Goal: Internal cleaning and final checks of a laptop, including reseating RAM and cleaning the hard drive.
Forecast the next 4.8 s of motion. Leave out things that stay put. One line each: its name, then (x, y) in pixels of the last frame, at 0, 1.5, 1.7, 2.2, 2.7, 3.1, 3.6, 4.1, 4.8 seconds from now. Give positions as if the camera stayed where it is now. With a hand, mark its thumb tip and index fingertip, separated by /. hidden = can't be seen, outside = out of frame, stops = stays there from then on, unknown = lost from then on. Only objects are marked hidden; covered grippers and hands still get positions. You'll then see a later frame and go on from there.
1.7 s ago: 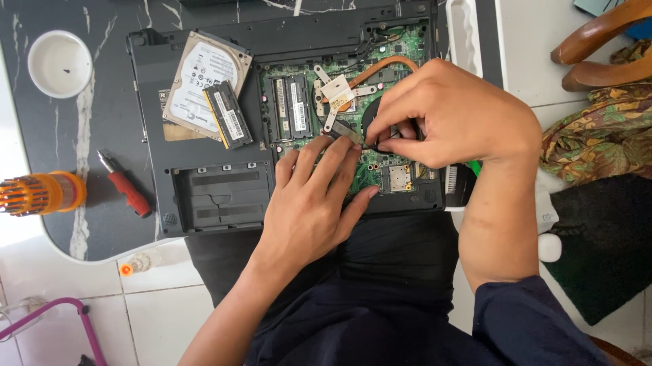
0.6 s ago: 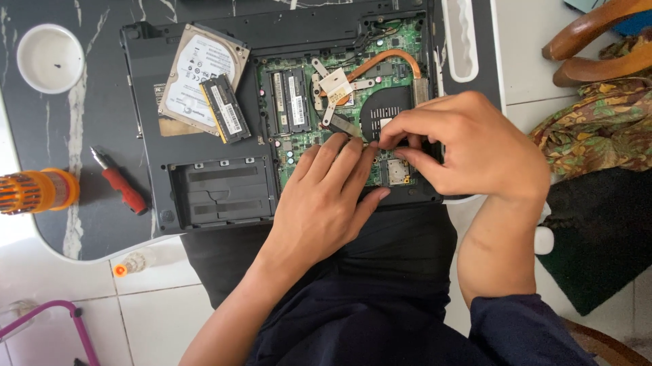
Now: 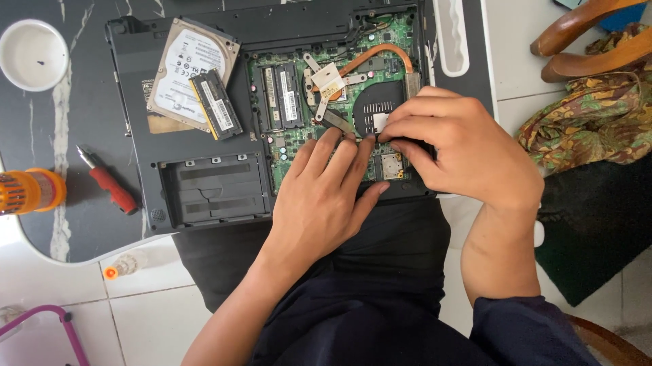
thin black laptop cable: (373, 139) (374, 144) (375, 146) (376, 142) (381, 141) (382, 138) (387, 141) (389, 141) (407, 138)
left hand: (385, 180)/(369, 132) (385, 179)/(366, 133) (385, 179)/(366, 133) (384, 177)/(370, 137) (383, 177)/(368, 144) (382, 176)/(376, 140) (382, 176)/(374, 143) (386, 179)/(374, 145) (403, 175)/(392, 140)
right hand: (403, 149)/(385, 134) (395, 145)/(385, 142) (398, 145)/(389, 143) (405, 152)/(393, 154) (421, 155)/(395, 156) (441, 151)/(400, 149) (432, 145)/(419, 132) (423, 151)/(417, 134) (425, 161)/(423, 140)

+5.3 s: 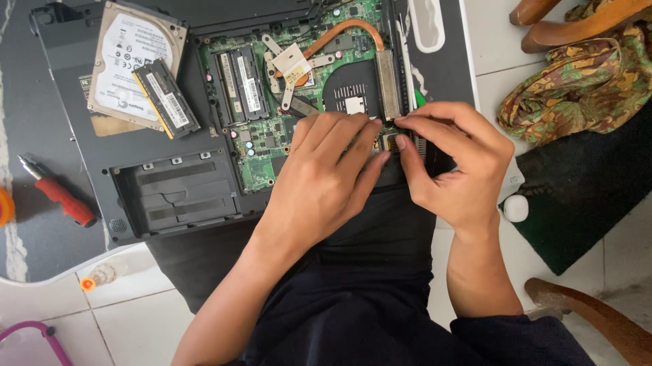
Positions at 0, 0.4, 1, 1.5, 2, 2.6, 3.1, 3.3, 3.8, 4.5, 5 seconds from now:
thin black laptop cable: (388, 124) (389, 125) (393, 127) (391, 130) (395, 135) (393, 137) (396, 138) (392, 133) (351, 127) (341, 132) (349, 130)
left hand: (384, 154)/(379, 125) (376, 151)/(385, 128) (383, 151)/(384, 129) (392, 158)/(386, 127) (399, 173)/(390, 124) (392, 169)/(391, 128) (387, 165)/(391, 133) (381, 163)/(386, 132) (340, 152)/(343, 131) (349, 174)/(335, 139) (354, 176)/(337, 143)
right hand: (401, 142)/(400, 120) (402, 140)/(400, 122) (410, 147)/(405, 125) (411, 153)/(400, 135) (419, 169)/(400, 146) (425, 162)/(402, 145) (431, 160)/(411, 145) (432, 156)/(404, 135) (400, 150)/(364, 120) (372, 163)/(351, 141) (375, 156)/(365, 134)

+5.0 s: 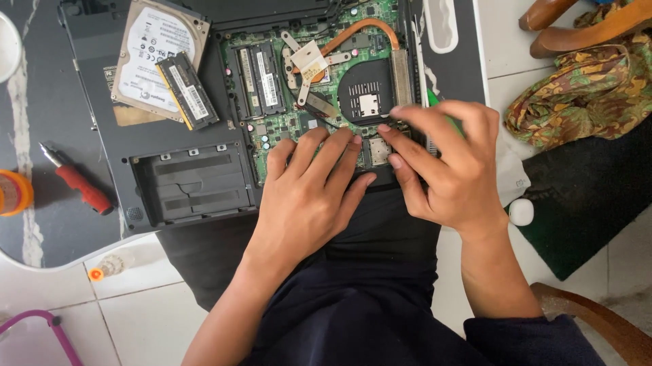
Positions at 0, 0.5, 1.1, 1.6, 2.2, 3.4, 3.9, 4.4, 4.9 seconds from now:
thin black laptop cable: (365, 126) (379, 126) (375, 120) (340, 114) (314, 115) hidden hidden (334, 122) (334, 122)
left hand: (368, 172)/(353, 138) (381, 175)/(365, 125) (379, 174)/(363, 125) (376, 187)/(360, 136) (374, 188)/(363, 142) (264, 106)/(249, 54) (267, 109)/(245, 33) (264, 114)/(240, 40) (208, 133)/(161, 53)
right hand: (390, 152)/(381, 131) (413, 142)/(406, 118) (418, 149)/(409, 123) (346, 106)/(322, 93) (315, 83)/(284, 72) (286, 103)/(272, 64) (283, 102)/(271, 66) (286, 99)/(268, 50) (295, 86)/(278, 71)

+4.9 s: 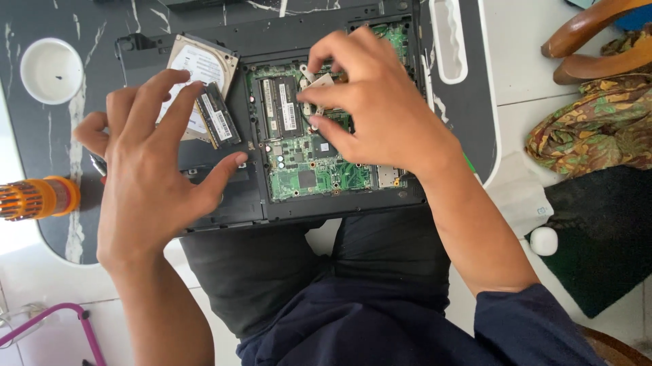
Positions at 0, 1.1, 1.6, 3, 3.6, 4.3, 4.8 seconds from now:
black RAM stick with white label: (217, 115) (264, 117) (284, 112) (363, 75) (328, 83) (277, 110) (274, 110)
left hand: (241, 157)/(208, 91) (275, 155)/(258, 74) (288, 151)/(279, 66) (278, 149)/(237, 72) (280, 141)/(235, 73) (270, 149)/(254, 83) (272, 146)/(257, 85)
right hand: (319, 117)/(304, 105) (328, 94)/(309, 79) (318, 151)/(294, 96) (380, 111)/(374, 61) (345, 119)/(336, 72) (300, 142)/(288, 104) (299, 144)/(285, 106)

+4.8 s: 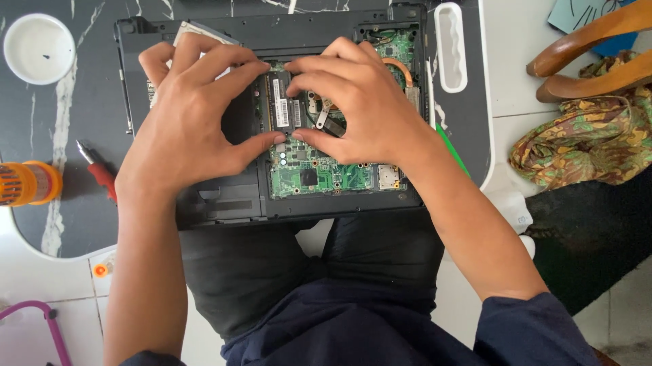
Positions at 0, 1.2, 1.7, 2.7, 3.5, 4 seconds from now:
left hand: (277, 137)/(268, 73) (273, 140)/(274, 83) (278, 139)/(268, 63) (274, 146)/(275, 65) (277, 138)/(274, 42) (277, 141)/(275, 37)
right hand: (304, 137)/(295, 96) (301, 138)/(294, 104) (302, 145)/(292, 107) (296, 135)/(294, 106) (302, 133)/(290, 111) (407, 36)/(394, 21)

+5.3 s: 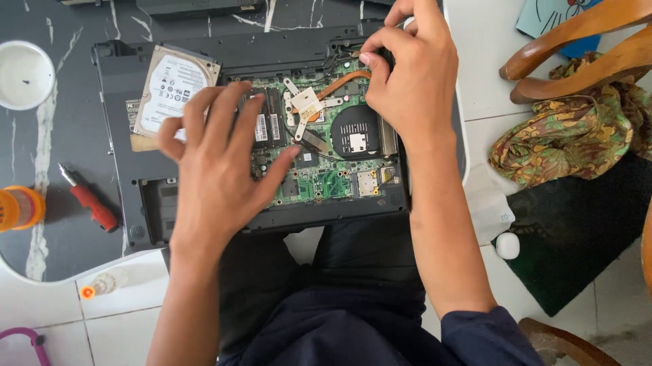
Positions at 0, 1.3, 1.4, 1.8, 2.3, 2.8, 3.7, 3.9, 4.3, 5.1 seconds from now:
left hand: (295, 145)/(261, 99) (216, 159)/(153, 98) (216, 160)/(153, 97) (215, 162)/(155, 101) (226, 163)/(166, 98) (201, 144)/(169, 92) (200, 147)/(168, 97) (200, 146)/(169, 95) (202, 147)/(171, 98) (188, 168)/(155, 119)
right hand: (372, 59)/(371, 59) (368, 56)/(355, 51) (369, 56)/(354, 52) (372, 57)/(363, 54) (400, 41)/(387, 27) (369, 69)/(355, 57) (387, 153)/(368, 132) (370, 162)/(360, 159) (372, 162)/(362, 154) (349, 159)/(340, 158)

